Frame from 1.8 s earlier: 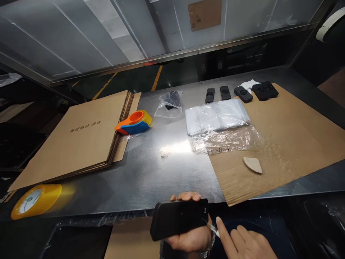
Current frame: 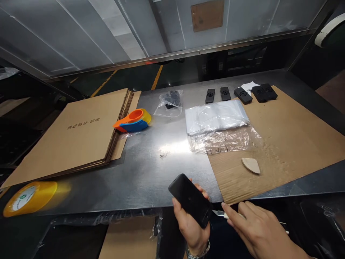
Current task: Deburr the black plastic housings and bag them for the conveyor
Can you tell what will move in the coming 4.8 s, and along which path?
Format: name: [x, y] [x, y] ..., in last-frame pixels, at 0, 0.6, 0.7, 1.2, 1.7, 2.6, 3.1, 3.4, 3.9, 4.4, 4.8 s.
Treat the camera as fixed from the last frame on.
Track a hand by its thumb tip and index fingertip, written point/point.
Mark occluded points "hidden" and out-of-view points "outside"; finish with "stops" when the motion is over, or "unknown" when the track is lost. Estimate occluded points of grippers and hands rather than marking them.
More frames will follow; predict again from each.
black plastic housing: [190, 200] [191, 198] [191, 198] [196, 197] [193, 198] [198, 194] [197, 200] [199, 197] [218, 199] [231, 215] [234, 221]
white-handled utility knife: [245, 221] [246, 219] [246, 219] [244, 218] [239, 241] [226, 227] [227, 209] [229, 209] [231, 212] [236, 191] [242, 187]
left hand: [176, 195]/[190, 182] [178, 194]/[191, 181] [178, 193]/[191, 181] [183, 188]/[198, 180] [179, 195]/[195, 180] [188, 188]/[198, 181] [181, 202]/[193, 184] [185, 194]/[197, 182] [210, 186]/[224, 190] [219, 193]/[237, 207] [223, 197]/[248, 222]
right hand: [234, 220]/[224, 207] [234, 216]/[224, 204] [234, 216]/[224, 205] [232, 214]/[232, 220] [224, 223]/[229, 246] [225, 217]/[219, 216] [215, 216]/[221, 223] [217, 213]/[225, 224] [222, 221]/[228, 219] [225, 197]/[229, 197] [229, 192]/[237, 198]

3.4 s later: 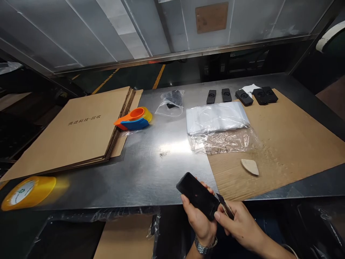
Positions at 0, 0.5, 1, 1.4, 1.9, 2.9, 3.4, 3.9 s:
black plastic housing: [198, 196] [216, 199] [228, 215] [232, 222] [232, 224] [219, 212] [217, 211] [225, 216]
white-handled utility knife: [227, 209] [229, 212] [234, 192] [240, 187] [239, 191] [236, 205] [243, 200] [236, 188]
left hand: [183, 193]/[196, 182] [208, 186]/[222, 191] [217, 193]/[235, 207] [221, 197]/[245, 223] [221, 199]/[246, 218] [209, 195]/[225, 198] [206, 194]/[226, 204] [213, 207]/[220, 208]
right hand: [215, 213]/[222, 224] [220, 221]/[225, 219] [224, 197]/[227, 197] [227, 193]/[235, 199] [229, 195]/[237, 200] [226, 225]/[221, 201] [231, 201]/[225, 194] [224, 188]/[224, 192]

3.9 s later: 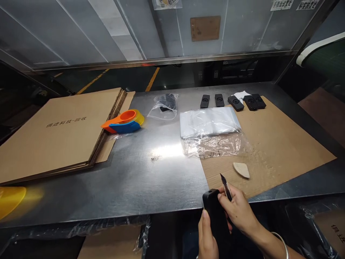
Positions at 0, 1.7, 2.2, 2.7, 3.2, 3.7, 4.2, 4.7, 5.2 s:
black plastic housing: [217, 221] [225, 230] [223, 227] [220, 228] [213, 196] [215, 216] [217, 217] [216, 219] [219, 219]
white-handled utility knife: [228, 191] [247, 213] [244, 202] [240, 191] [252, 201] [234, 209] [232, 210] [235, 204] [233, 211]
right hand: [216, 192]/[216, 196] [234, 220]/[226, 218] [231, 206]/[229, 207] [226, 195]/[230, 194] [235, 207]/[226, 193] [230, 207]/[226, 211] [224, 210]/[226, 217] [228, 202]/[230, 212] [226, 209]/[225, 216]

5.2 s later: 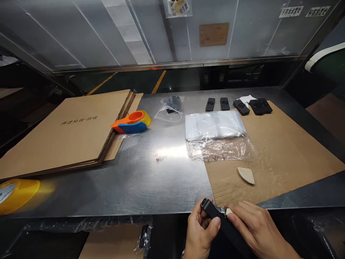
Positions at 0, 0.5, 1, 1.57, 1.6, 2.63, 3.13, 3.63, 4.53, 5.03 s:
black plastic housing: [224, 225] [224, 225] [223, 226] [223, 221] [223, 221] [221, 206] [223, 177] [233, 169] [234, 173] [234, 173]
white-handled utility knife: [238, 217] [239, 217] [238, 209] [240, 207] [240, 209] [282, 178] stops
clear plastic bag: hidden hidden hidden hidden hidden hidden hidden [215, 137] [222, 140] [225, 148]
left hand: [220, 218]/[213, 202] [221, 218]/[214, 203] [220, 220]/[214, 203] [222, 217]/[214, 201] [223, 217]/[214, 200] [217, 197]/[214, 185] [240, 189]/[245, 185] [227, 170]/[233, 160] [227, 139]/[228, 142] [222, 156]/[222, 150]
right hand: [230, 215]/[229, 222] [231, 214]/[230, 221] [229, 207]/[231, 218] [233, 206]/[231, 215] [233, 207]/[231, 215] [272, 169]/[272, 168] [235, 155]/[228, 155] [223, 138]/[223, 136] [231, 142]/[230, 146] [233, 153]/[231, 157]

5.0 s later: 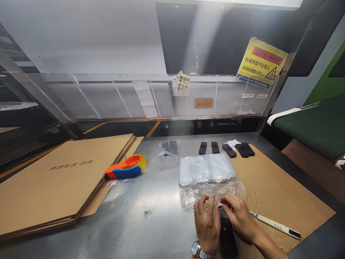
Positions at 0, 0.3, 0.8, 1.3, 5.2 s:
black plastic housing: [226, 232] [227, 235] [231, 254] outside hidden
black plastic housing: [249, 149] [249, 149] [249, 149] [249, 149] [245, 222]
clear plastic bag: [217, 195] [205, 203] [203, 215] [203, 221] hidden
left hand: [214, 205]/[214, 198] [201, 216]/[205, 210] [202, 232]/[204, 227] [209, 244]/[212, 231] [224, 243]/[223, 222]
right hand: [224, 201]/[223, 205] [231, 224]/[231, 226] outside outside [258, 242]/[258, 212]

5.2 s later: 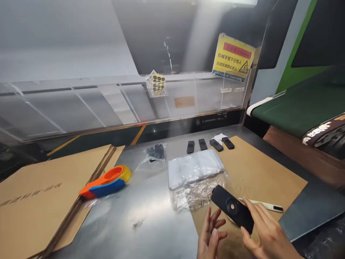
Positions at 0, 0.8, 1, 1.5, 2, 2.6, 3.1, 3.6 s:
white-handled utility knife: [264, 206] [264, 206] [264, 206] [264, 206] [261, 205] [258, 216] outside outside
black plastic housing: [232, 209] outside outside outside outside outside outside outside
left hand: [214, 234]/[213, 214] outside/[197, 257] outside outside outside outside outside outside
right hand: [245, 223]/[242, 197] outside/[235, 244] outside/[233, 242] [232, 251]/[227, 227] [251, 206]/[248, 200] [254, 219]/[250, 210] unknown

